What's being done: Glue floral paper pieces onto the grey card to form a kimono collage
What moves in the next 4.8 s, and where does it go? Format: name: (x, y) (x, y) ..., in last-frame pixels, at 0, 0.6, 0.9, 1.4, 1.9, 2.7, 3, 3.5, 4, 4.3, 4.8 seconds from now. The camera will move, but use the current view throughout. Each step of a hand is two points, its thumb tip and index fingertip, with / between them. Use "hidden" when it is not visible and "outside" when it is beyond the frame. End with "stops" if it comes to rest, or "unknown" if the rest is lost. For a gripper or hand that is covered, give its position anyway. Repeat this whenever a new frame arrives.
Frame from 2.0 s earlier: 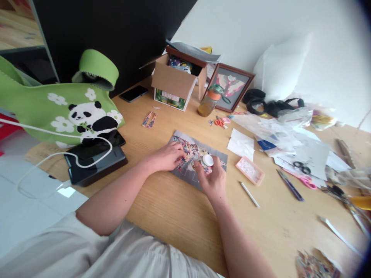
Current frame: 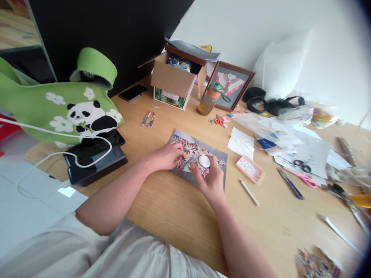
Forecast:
small white glue bottle: (202, 162) (201, 163) (201, 163) (204, 162) (203, 162) (208, 161) (206, 161) (210, 159) stops
right hand: (192, 164)/(200, 163) (192, 164)/(199, 164) (191, 165)/(199, 165) (195, 164)/(201, 163) (194, 163)/(201, 162) (198, 160)/(205, 162) (197, 160)/(205, 162) (199, 158)/(207, 160) stops

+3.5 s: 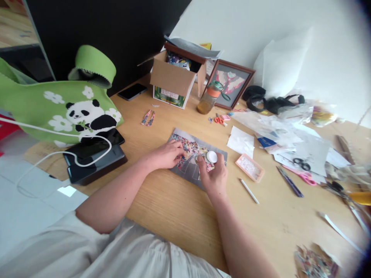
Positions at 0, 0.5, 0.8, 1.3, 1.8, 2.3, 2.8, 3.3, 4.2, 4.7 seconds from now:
small white glue bottle: (209, 158) (210, 157) (209, 157) (210, 156) (212, 156) (213, 156) (206, 159) (203, 160) (204, 161) (222, 153)
right hand: (199, 157)/(207, 158) (201, 156)/(208, 158) (199, 156)/(207, 158) (201, 155)/(209, 157) (203, 155)/(210, 157) (203, 155)/(210, 158) (196, 159)/(203, 162) (193, 161)/(200, 162) (195, 162)/(202, 164) (214, 149)/(218, 155)

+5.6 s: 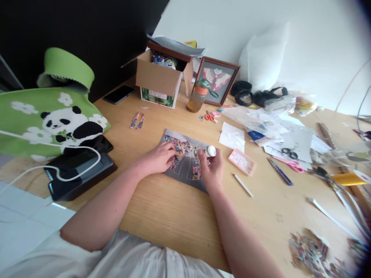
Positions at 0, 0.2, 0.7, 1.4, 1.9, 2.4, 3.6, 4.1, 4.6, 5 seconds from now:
small white glue bottle: (209, 152) (208, 152) (209, 152) (202, 155) (202, 156) (203, 155) (198, 158) (200, 158) (204, 156) (221, 153)
right hand: (199, 151)/(205, 155) (199, 151)/(204, 156) (200, 151)/(206, 156) (193, 154)/(200, 159) (193, 155)/(201, 161) (193, 155)/(200, 161) (188, 160)/(197, 164) (191, 158)/(198, 163) (195, 157)/(201, 161) (220, 148)/(219, 156)

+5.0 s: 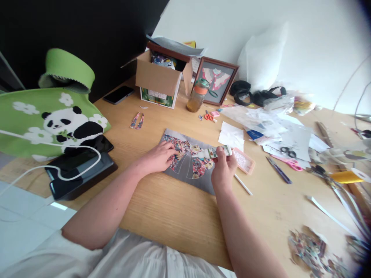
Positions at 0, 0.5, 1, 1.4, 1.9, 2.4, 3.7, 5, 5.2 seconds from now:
small white glue bottle: (220, 152) (209, 149) (218, 149) (217, 149) (218, 140) (211, 144) (220, 141) hidden hidden
right hand: (219, 147)/(219, 155) (201, 148)/(205, 151) (218, 144)/(214, 150) (214, 145)/(214, 152) (214, 138)/(215, 147) (204, 143)/(210, 145) (223, 139)/(223, 141) (127, 114)/(128, 111) (127, 110)/(128, 107)

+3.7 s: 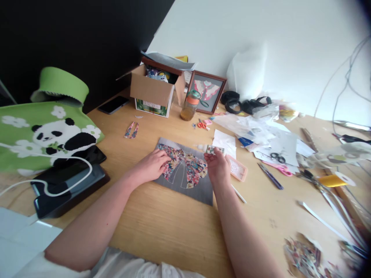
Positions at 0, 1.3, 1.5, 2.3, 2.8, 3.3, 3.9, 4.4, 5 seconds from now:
small white glue bottle: (212, 150) hidden hidden (204, 145) stops
grey card with floral kimono collage: (183, 169) (183, 169) (183, 169) (183, 170) (181, 171) (182, 178) stops
narrow floral paper strip: (129, 129) (129, 132) (126, 131) (204, 170) (201, 181) (195, 188) (176, 165) stops
left hand: (165, 165)/(172, 161) (167, 168)/(170, 163) (167, 168)/(169, 163) (161, 172)/(160, 152) (159, 166)/(160, 147) (167, 156)/(167, 148) (164, 165)/(167, 166) (163, 171)/(166, 169) (163, 169)/(167, 172)
right hand: (214, 147)/(215, 150) (121, 124)/(122, 121) (121, 120)/(123, 117) (212, 173)/(211, 175) (212, 186)/(209, 188) (208, 190)/(205, 196) (185, 167)/(184, 168) (186, 165)/(183, 168) (184, 164)/(179, 164)

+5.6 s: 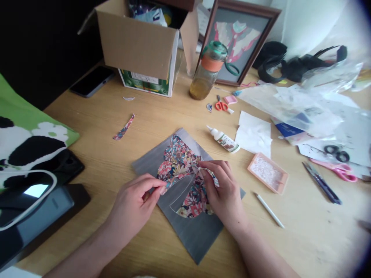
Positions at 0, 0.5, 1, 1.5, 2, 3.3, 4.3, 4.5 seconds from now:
left hand: (161, 185)/(166, 189) (163, 185)/(169, 188) (164, 186)/(170, 189) (164, 186)/(169, 188) (164, 187)/(169, 189) (159, 187)/(165, 187) (174, 217)/(170, 199) (175, 220)/(170, 199)
right hand: (206, 172)/(198, 165) (212, 184)/(199, 173) (206, 188)/(192, 175) (204, 186)/(193, 175) stops

